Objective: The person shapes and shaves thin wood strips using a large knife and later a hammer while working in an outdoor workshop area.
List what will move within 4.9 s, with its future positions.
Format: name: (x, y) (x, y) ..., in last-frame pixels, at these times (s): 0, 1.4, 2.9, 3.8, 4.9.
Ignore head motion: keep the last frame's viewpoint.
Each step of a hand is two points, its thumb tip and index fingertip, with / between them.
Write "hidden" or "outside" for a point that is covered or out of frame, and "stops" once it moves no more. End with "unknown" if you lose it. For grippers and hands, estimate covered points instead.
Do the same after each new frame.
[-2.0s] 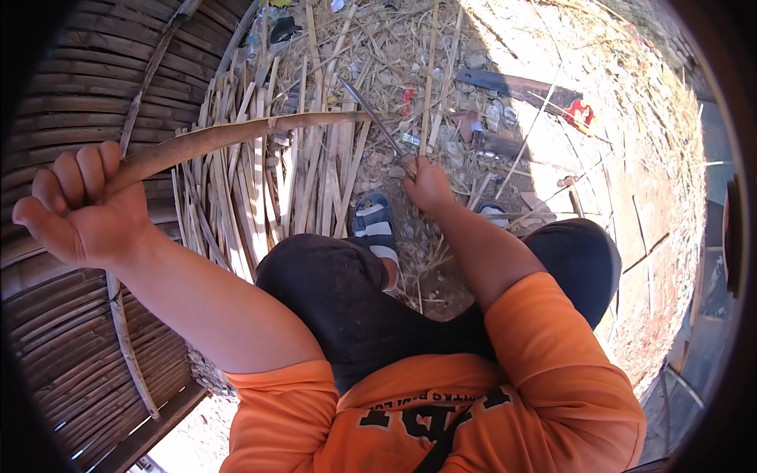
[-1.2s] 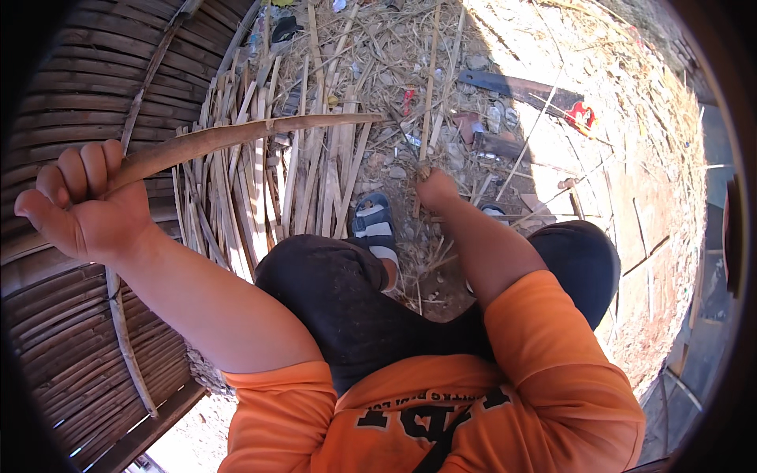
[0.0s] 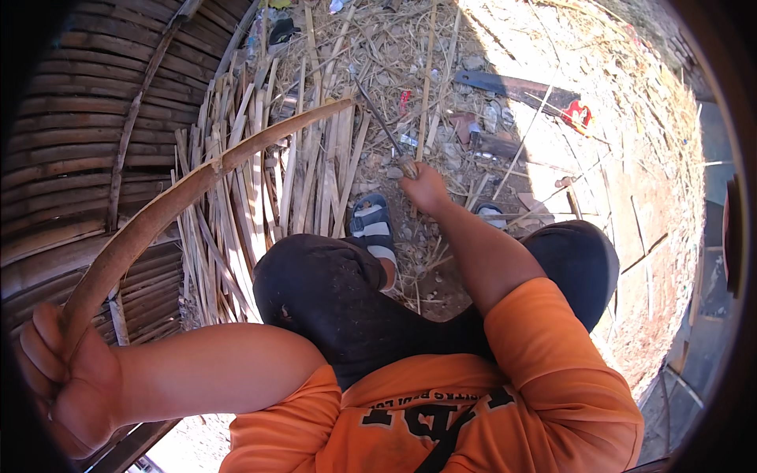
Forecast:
large knife with wooden handle: (382, 125) outside outside outside (351, 58)
long flat bamboo strip: hidden (198, 123) (368, 8) (332, 127) (315, 167)
right hand: (403, 180)/(409, 174) (432, 8)/(446, 11) (518, 60)/(539, 55) (501, 75)/(517, 61) (463, 125)/(465, 99)

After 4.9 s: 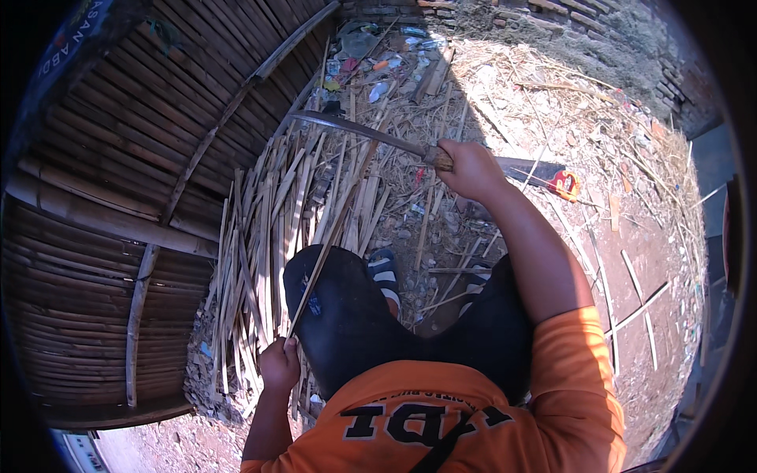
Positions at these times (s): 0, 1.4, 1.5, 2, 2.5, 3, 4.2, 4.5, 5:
large knife with wooden handle: (373, 135) (349, 165) (337, 173) (336, 187) (336, 222) (346, 214) (337, 212) (339, 195) (363, 222)
long flat bamboo strip: (343, 210) (337, 210) (332, 210) (337, 213) (338, 234) (336, 229) (357, 202) (351, 209) (373, 202)
left hand: (292, 340)/(291, 353) (288, 340)/(290, 352) (287, 341)/(290, 356) (286, 342)/(289, 360) (285, 340)/(283, 351) (289, 338)/(288, 351) (314, 307)/(316, 341) (309, 315)/(312, 347) (308, 334)/(310, 363)
right hand: (437, 179)/(439, 162) (416, 200)/(418, 185) (412, 205)/(411, 189) (418, 200)/(418, 186) (419, 201)/(419, 188) (425, 202)/(425, 186) (420, 201)/(420, 183) (425, 204)/(425, 187) (458, 221)/(460, 208)

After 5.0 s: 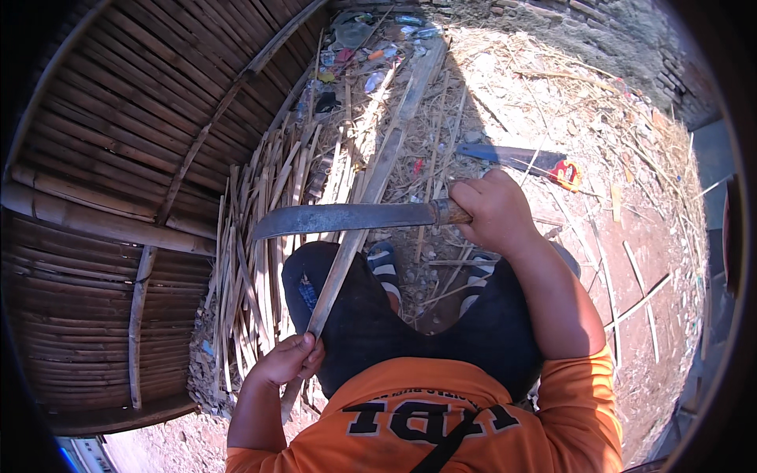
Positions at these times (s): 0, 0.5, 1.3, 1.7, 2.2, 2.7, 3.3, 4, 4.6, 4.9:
large knife with wooden handle: (361, 216) (366, 185) (341, 218) (377, 193) (412, 103) (547, 70) (566, 70) (527, 86) (461, 88) (439, 89)
long flat bamboo strip: (371, 195) (379, 204) (369, 198) (343, 202) (394, 169) (425, 205) (421, 187) (402, 164) (340, 127) (333, 116)
left hand: (308, 333)/(310, 361) (316, 327)/(314, 356) (322, 310)/(323, 335) (280, 245)/(330, 291) (310, 187)/(382, 229) (230, 252)/(266, 228) (289, 249)/(303, 248) (285, 209)/(274, 201) (271, 121)/(259, 123) (225, 88)/(260, 79)
right hand: (460, 215)/(463, 201) (450, 193)/(453, 180) (427, 220)/(426, 203) (470, 220)/(475, 205) (433, 207)/(443, 187) (500, 115)/(505, 114) (512, 117)/(519, 114) (508, 124)/(512, 129) (478, 151)/(495, 149) (459, 156)/(466, 151)

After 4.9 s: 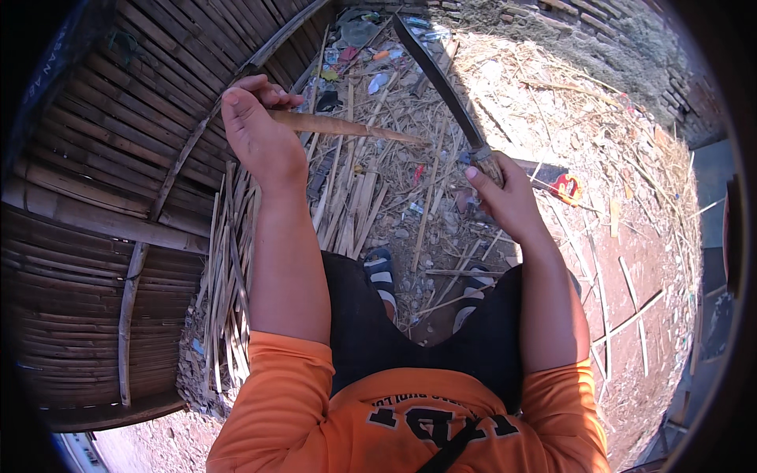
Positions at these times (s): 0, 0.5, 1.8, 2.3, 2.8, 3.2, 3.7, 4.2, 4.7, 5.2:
large knife with wooden handle: (452, 101) (374, 133) (368, 148) (383, 125) (369, 162) (359, 147) (368, 134) (381, 112) (361, 153) (378, 138)
long flat bamboo strip: (343, 127) (336, 132) (353, 142) (350, 147) (345, 147) (339, 145) (338, 146) (337, 147) (338, 147) (351, 141)
left hand: (226, 89)/(265, 80) (187, 127)/(258, 93) (249, 135)/(293, 146) (228, 124)/(291, 145) (238, 114)/(295, 131) (219, 118)/(283, 133) unknown
right hand: (468, 173)/(475, 167) (422, 208)/(435, 185) (414, 213)/(431, 194) (416, 212)/(433, 192) (405, 215)/(423, 197) (407, 211)/(426, 192) (406, 217)/(422, 202) (411, 202)/(425, 181) (407, 214)/(424, 194) (421, 205)/(439, 195)

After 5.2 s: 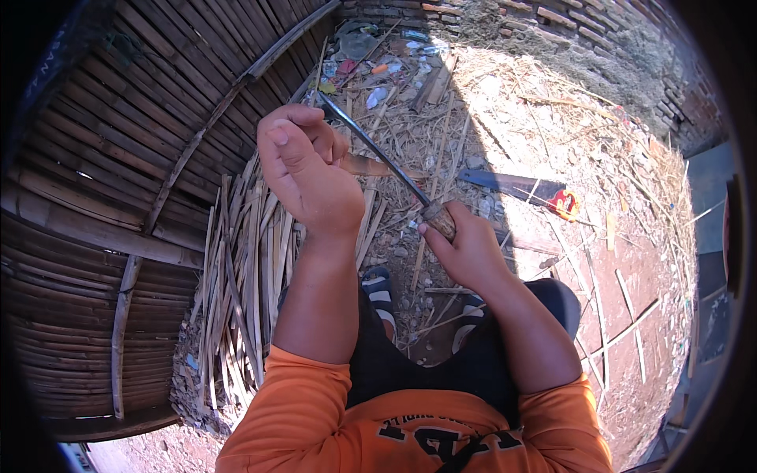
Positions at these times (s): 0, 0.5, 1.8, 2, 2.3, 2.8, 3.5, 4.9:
large knife with wooden handle: (384, 158) (417, 131) (434, 114) (430, 102) (436, 102) (475, 115) (425, 161) (437, 143)
long flat bamboo strip: (367, 167) (358, 164) (407, 194) (405, 189) (417, 186) (441, 172) (417, 171) (381, 165)
left hand: (275, 128)/(311, 114) (215, 151)/(257, 117) unknown
right hand: (427, 228)/(445, 217) (438, 222)/(451, 207) (425, 201)/(438, 185) (428, 201)/(441, 184) (428, 202)/(441, 189) (484, 205)/(485, 200) (451, 238)/(457, 229) (457, 221)/(452, 231)

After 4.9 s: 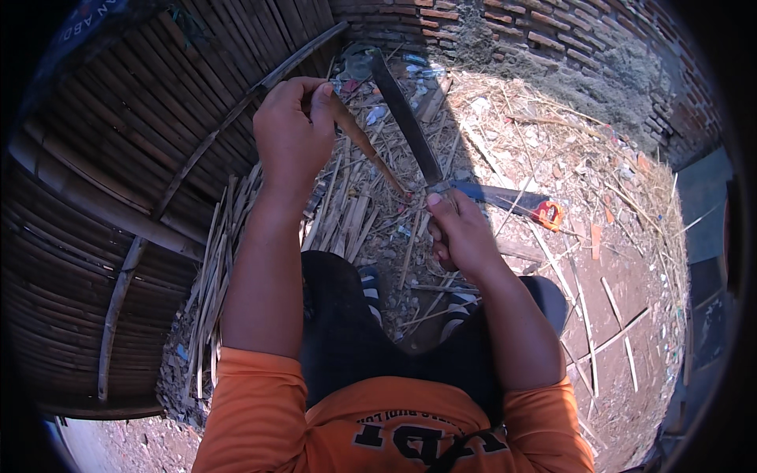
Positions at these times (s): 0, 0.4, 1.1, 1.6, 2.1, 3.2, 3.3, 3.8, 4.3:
large knife with wooden handle: (414, 138) (383, 155) (397, 138) (387, 136) (364, 147) (388, 178) (370, 157) (396, 158) (420, 155)
long flat bamboo strip: (367, 148) (368, 145) (356, 151) (354, 153) (354, 150) (345, 156) (339, 158) (320, 173) (271, 199)
left hand: (327, 89)/(323, 89) (327, 92)/(322, 93) (312, 104)/(307, 103) (308, 107)/(302, 108) (309, 108)/(304, 110) (290, 118)/(284, 118) (285, 123)/(280, 123) (230, 152)/(229, 148) (144, 244)/(136, 242)
right hand: (428, 198)/(427, 214) (409, 212)/(424, 213) (409, 203)/(420, 202) (398, 207)/(412, 204) (386, 221)/(401, 214) (402, 225)/(416, 223) (389, 226)/(402, 221) (406, 210)/(416, 207) (422, 201)/(429, 209)

